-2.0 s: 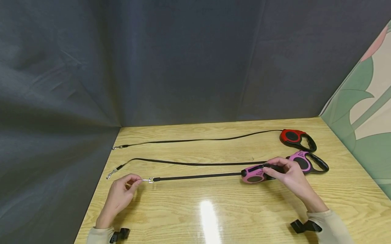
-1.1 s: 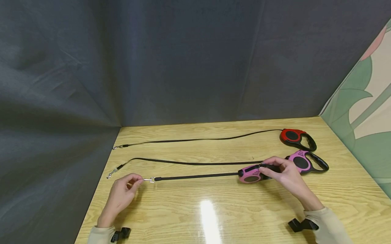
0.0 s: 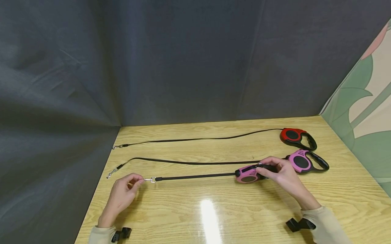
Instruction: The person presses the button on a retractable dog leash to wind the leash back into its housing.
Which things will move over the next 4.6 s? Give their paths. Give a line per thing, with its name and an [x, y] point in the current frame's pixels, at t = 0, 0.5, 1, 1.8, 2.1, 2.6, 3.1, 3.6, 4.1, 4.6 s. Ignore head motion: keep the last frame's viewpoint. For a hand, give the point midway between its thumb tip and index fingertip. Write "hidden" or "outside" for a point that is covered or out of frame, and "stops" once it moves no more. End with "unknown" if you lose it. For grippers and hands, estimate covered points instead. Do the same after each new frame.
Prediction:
pink retractable dog leash: [248, 175] [246, 175] [244, 175] [242, 176] [241, 177] [241, 177] [239, 177] [238, 177] stops
right hand: [262, 167] [260, 168] [257, 169] [256, 170] [255, 170] [254, 171] [253, 171] [252, 172] stops

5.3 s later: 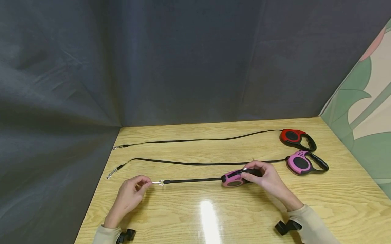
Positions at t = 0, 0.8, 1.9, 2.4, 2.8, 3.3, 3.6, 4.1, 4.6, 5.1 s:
pink retractable dog leash: [234, 179] [233, 179] [229, 179] [227, 179] [226, 180] [224, 180] [223, 180] [221, 181] stops
left hand: [157, 184] [158, 183] [159, 184] [160, 184] [160, 184] [160, 185] [162, 186] [164, 186] [165, 187] [169, 187]
right hand: [247, 173] [246, 173] [241, 173] [240, 174] [239, 174] [237, 174] [236, 175] [234, 175] stops

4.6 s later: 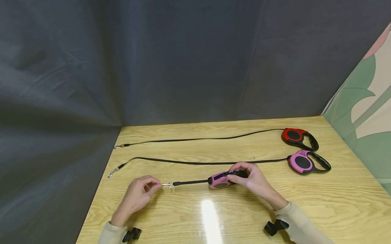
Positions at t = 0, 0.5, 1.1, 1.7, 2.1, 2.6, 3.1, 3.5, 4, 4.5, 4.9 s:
pink retractable dog leash: [220, 180] [219, 180] [218, 181] [217, 182] [216, 182] [215, 183] [215, 184] [213, 184] [211, 185] stops
left hand: [166, 186] [169, 186] [170, 187] [172, 187] [173, 188] [175, 188] [177, 189] [178, 189] [180, 190] [183, 190] [184, 190]
right hand: [233, 175] [232, 175] [232, 176] [231, 176] [230, 177] [228, 178] [228, 179] [227, 178] [224, 179] stops

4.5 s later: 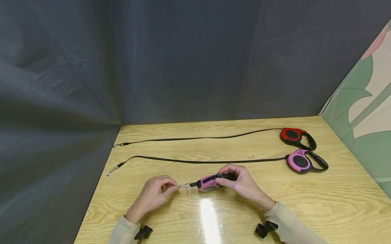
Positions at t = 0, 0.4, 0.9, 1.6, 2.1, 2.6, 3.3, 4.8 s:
left hand: [182, 189] [183, 189] [184, 188] [200, 182] [205, 182] [202, 175] [207, 185] [188, 182]
right hand: [222, 178] [222, 178] [223, 176] [221, 176] [219, 175] [221, 176] [223, 182] [238, 175]

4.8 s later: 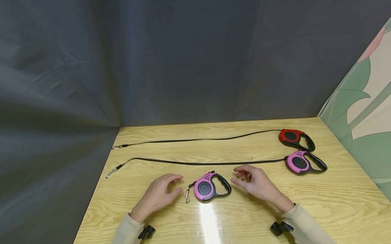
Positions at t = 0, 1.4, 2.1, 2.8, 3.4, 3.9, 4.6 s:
left hand: [187, 183] [155, 177] [147, 175] [134, 173] [123, 172] [119, 170] [121, 173]
right hand: [237, 177] [265, 171] [277, 164] [299, 156] [313, 155] [312, 158] [317, 156]

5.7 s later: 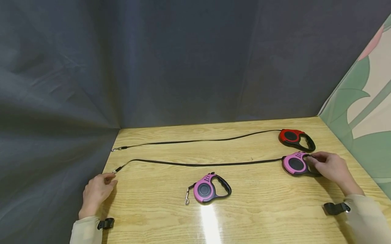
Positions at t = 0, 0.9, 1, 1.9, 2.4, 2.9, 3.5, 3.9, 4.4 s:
pink retractable dog leash: [296, 164] [302, 158] [302, 158] [302, 157] [303, 158] [303, 158] [308, 156] [311, 156] [314, 157]
left hand: [119, 177] [120, 178] [120, 178] [121, 179] [120, 173] [118, 176] [120, 188] [118, 181] [111, 178]
right hand: [315, 158] [323, 148] [323, 148] [319, 149] [320, 151] [321, 152] [324, 150] [327, 151] [329, 152]

